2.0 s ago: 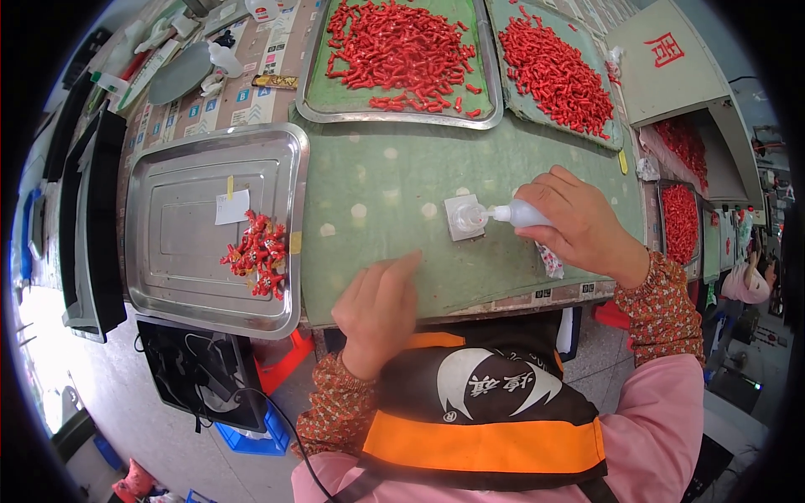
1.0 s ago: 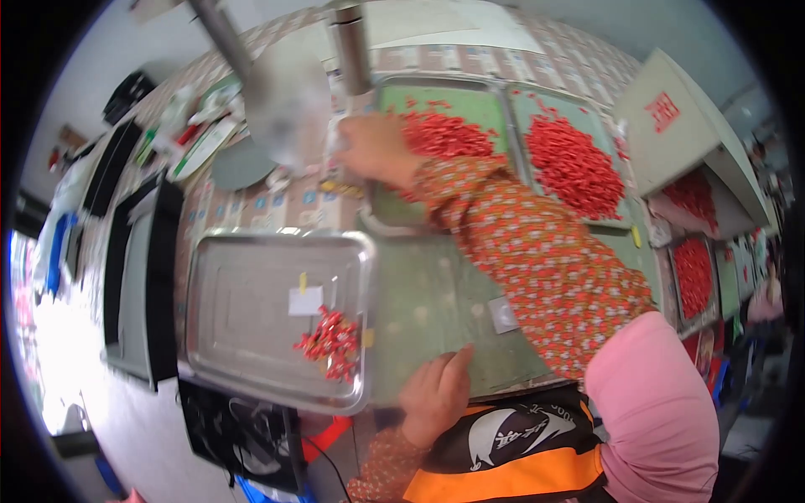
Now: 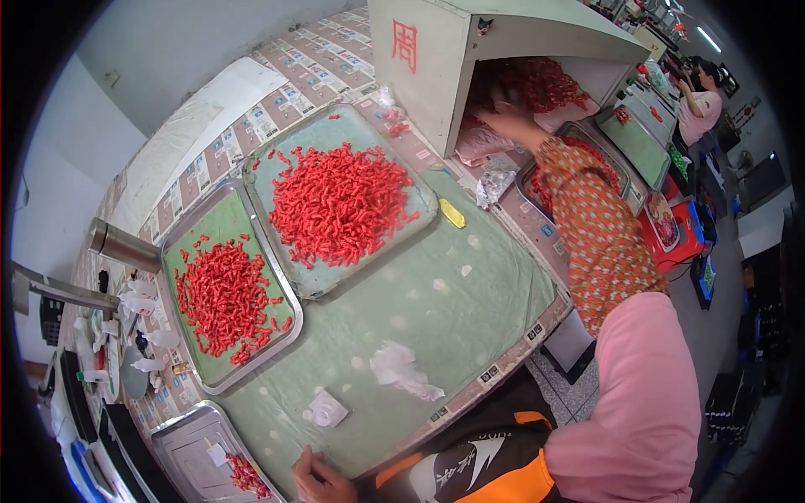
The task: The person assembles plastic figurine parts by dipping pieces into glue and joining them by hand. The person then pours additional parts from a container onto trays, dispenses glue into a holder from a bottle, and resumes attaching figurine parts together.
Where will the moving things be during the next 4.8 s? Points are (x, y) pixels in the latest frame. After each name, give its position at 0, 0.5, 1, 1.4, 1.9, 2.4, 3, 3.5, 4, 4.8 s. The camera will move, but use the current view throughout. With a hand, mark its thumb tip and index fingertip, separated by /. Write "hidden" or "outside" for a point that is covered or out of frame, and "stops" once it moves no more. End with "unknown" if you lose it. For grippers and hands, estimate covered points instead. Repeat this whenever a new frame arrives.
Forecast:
bunch of red and gold figurine bodies: hidden hidden hidden hidden hidden hidden hidden (541, 126) (378, 327) (369, 317)
right hand: (478, 110)/(488, 86) (457, 102)/(460, 74) (466, 94)/(467, 81) (479, 86)/(485, 83) (512, 63)/(519, 57) (466, 103)/(467, 77) (477, 87)/(485, 80) (525, 104)/(519, 105) (373, 339)/(362, 325) (431, 296)/(421, 289)

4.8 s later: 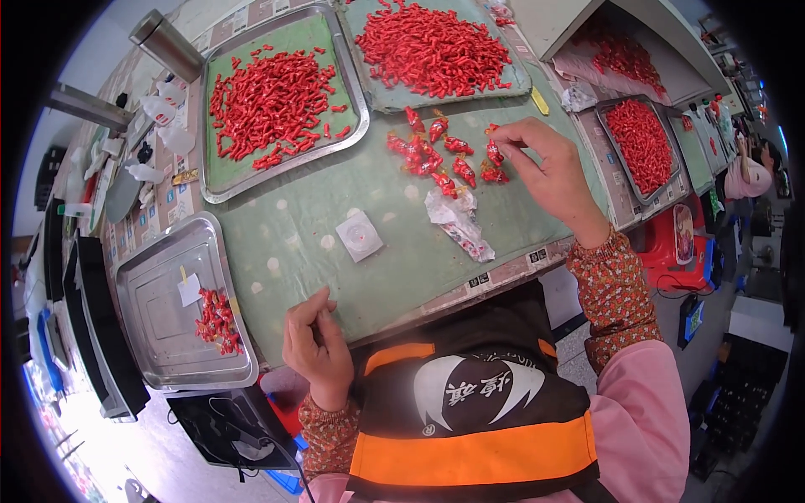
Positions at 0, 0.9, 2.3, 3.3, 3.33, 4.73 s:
single red figurine body: (494, 150) (463, 261) (394, 289) stops
left hand: (317, 308)/(321, 292) (436, 301)/(422, 257) (388, 296)/(392, 278) (396, 302)/(393, 280) stops
right hand: (508, 151)/(501, 139) (474, 265)/(465, 249) (430, 91)/(430, 86) (446, 50)/(423, 37) (443, 53)/(419, 40) (457, 121)/(449, 124)

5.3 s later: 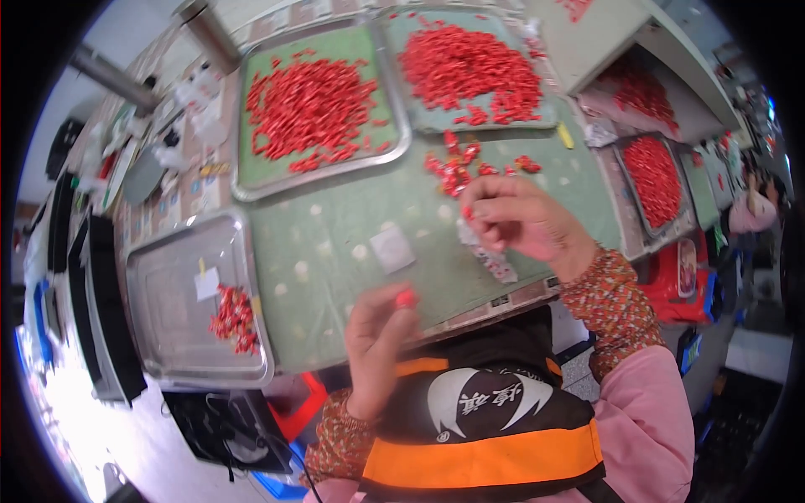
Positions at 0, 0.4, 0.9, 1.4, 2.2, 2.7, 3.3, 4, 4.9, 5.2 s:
single red figurine body: (405, 299) (385, 304) (393, 306) (382, 312) (389, 311) (380, 309) (375, 322) (387, 330) (405, 337) (404, 337)
small red figurine limb: (468, 213) (453, 242) (451, 253) (401, 251) (400, 250) (405, 257) (393, 320) (396, 327) (410, 331) (408, 332)
left hand: (406, 313)/(401, 290) (385, 314)/(381, 296) (390, 316)/(382, 297) (385, 324)/(373, 305) (393, 324)/(379, 302) (383, 321)/(372, 303) (383, 330)/(362, 317) (395, 335)/(372, 324) (394, 336)/(399, 331) (395, 335)/(396, 331)
right hand: (476, 207)/(467, 212) (463, 243)/(457, 242) (460, 252)/(459, 252) (416, 249)/(420, 244) (417, 248)/(416, 243) (419, 252)/(421, 250) (407, 314)/(407, 314) (408, 325)/(412, 324) (416, 334)/(427, 335) (413, 333)/(424, 333)

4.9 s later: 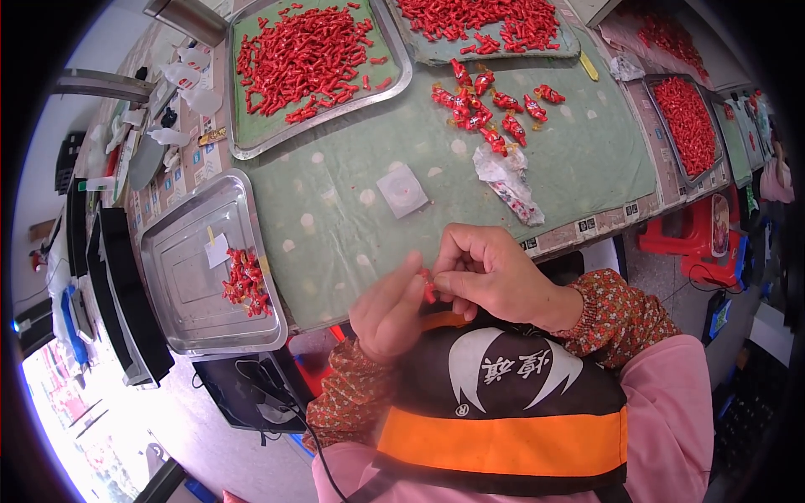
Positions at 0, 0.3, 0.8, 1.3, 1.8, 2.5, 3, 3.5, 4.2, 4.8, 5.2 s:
single red figurine body: (426, 284) (425, 284) (424, 281) (409, 281) (394, 273) (397, 273) (398, 274) (404, 278) (434, 273) (440, 278) (432, 277)
small red figurine limb: (430, 278) (428, 279) (428, 276) (417, 275) (407, 273) (410, 273) (411, 273) (418, 273) (448, 269) stops
handful of red plastic parts: hidden hidden hidden hidden hidden hidden (684, 104) (703, 105) (329, 28) hidden hidden
left hand: (414, 283)/(419, 277) (416, 282)/(416, 278) (415, 279)/(414, 276) (407, 284)/(403, 277) (393, 278)/(379, 268) (395, 278)/(382, 268) (399, 278)/(386, 267) (406, 278)/(393, 271) (432, 275)/(417, 264) (440, 281)/(425, 271) (435, 282)/(424, 272)
right hand: (437, 280)/(449, 282) (434, 280)/(446, 279) (432, 277)/(444, 278) (441, 274)/(444, 264) (679, 103)/(695, 95) (669, 97)/(684, 96) (682, 95)/(690, 96) (706, 83)/(697, 87) (316, 33)/(322, 37) (319, 61)/(307, 34) (338, 122)/(318, 92)

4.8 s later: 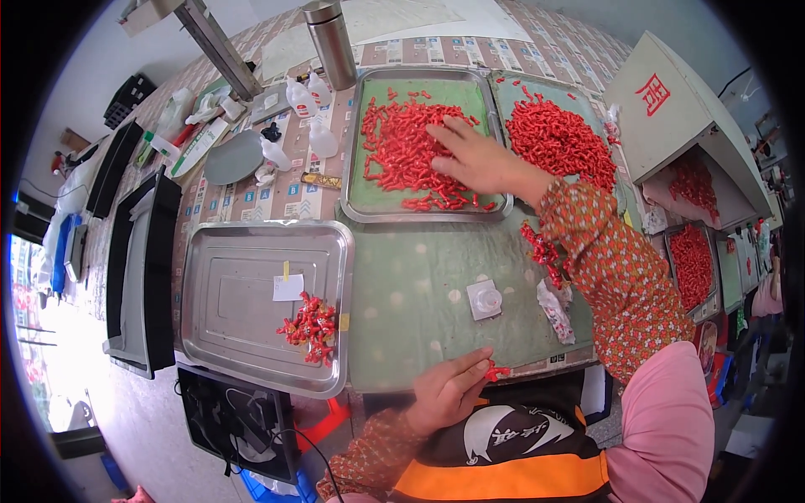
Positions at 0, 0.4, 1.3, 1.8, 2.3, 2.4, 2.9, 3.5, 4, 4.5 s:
single red figurine body: (492, 371) (482, 369) (480, 364) (474, 363) (461, 359) (462, 360) (463, 360) (455, 353) (474, 359) (484, 363)
small red figurine limb: (503, 371) (495, 370) (491, 363) (485, 361) hidden hidden hidden hidden hidden (495, 361)
handful of red plastic parts: hidden hidden hidden hidden hidden hidden hidden (690, 243) (676, 227) (462, 147)
left hand: (487, 373)/(486, 363) (480, 374)/(480, 364) (478, 366)/(475, 357) (471, 364)/(471, 357) (458, 361)/(457, 356) (458, 361)/(456, 356) (458, 362)/(458, 356) (450, 356)/(451, 351) (467, 356)/(467, 351) (481, 365)/(479, 355)
right hand: (436, 160)/(431, 129) (440, 222)/(428, 186) (473, 210)/(460, 180) (426, 172)/(418, 137) (435, 191)/(428, 156) (476, 196)/(469, 167) (684, 246)/(693, 245) (689, 236)/(691, 241) (677, 200)/(673, 215) (454, 124)/(456, 138)

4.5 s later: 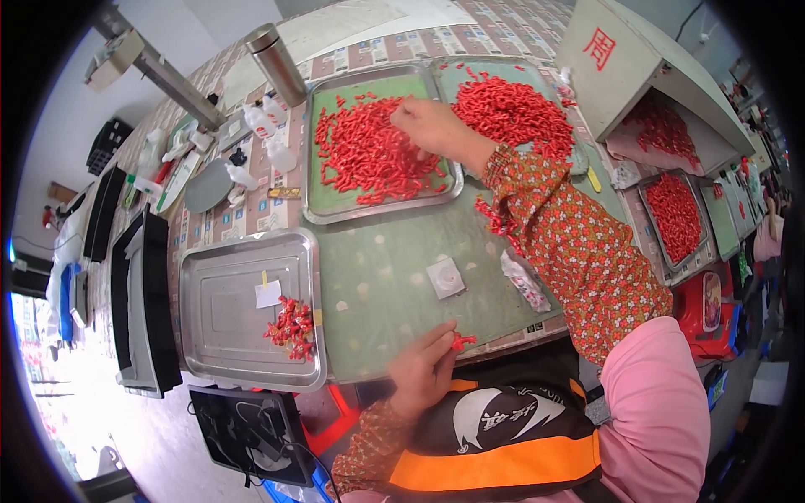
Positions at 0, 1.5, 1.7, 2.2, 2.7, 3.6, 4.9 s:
single red figurine body: (458, 342) (442, 332) (443, 333) (450, 334) (447, 330) (455, 350) (463, 362)
small red figurine limb: (469, 340) (454, 332) (453, 333) (459, 334) (458, 334) (462, 359) (468, 369)
left hand: (457, 346)/(449, 335) (443, 339)/(435, 333) (442, 339)/(438, 335) (449, 342)/(444, 338) (443, 337)/(440, 328) (447, 355)/(448, 352) (450, 372)/(457, 362)
right hand: (398, 118)/(404, 130) (465, 333)/(463, 324) (465, 335)/(464, 327) (468, 338)/(473, 331) (483, 330)/(481, 313) (469, 348)/(466, 341) (469, 359)/(475, 358)

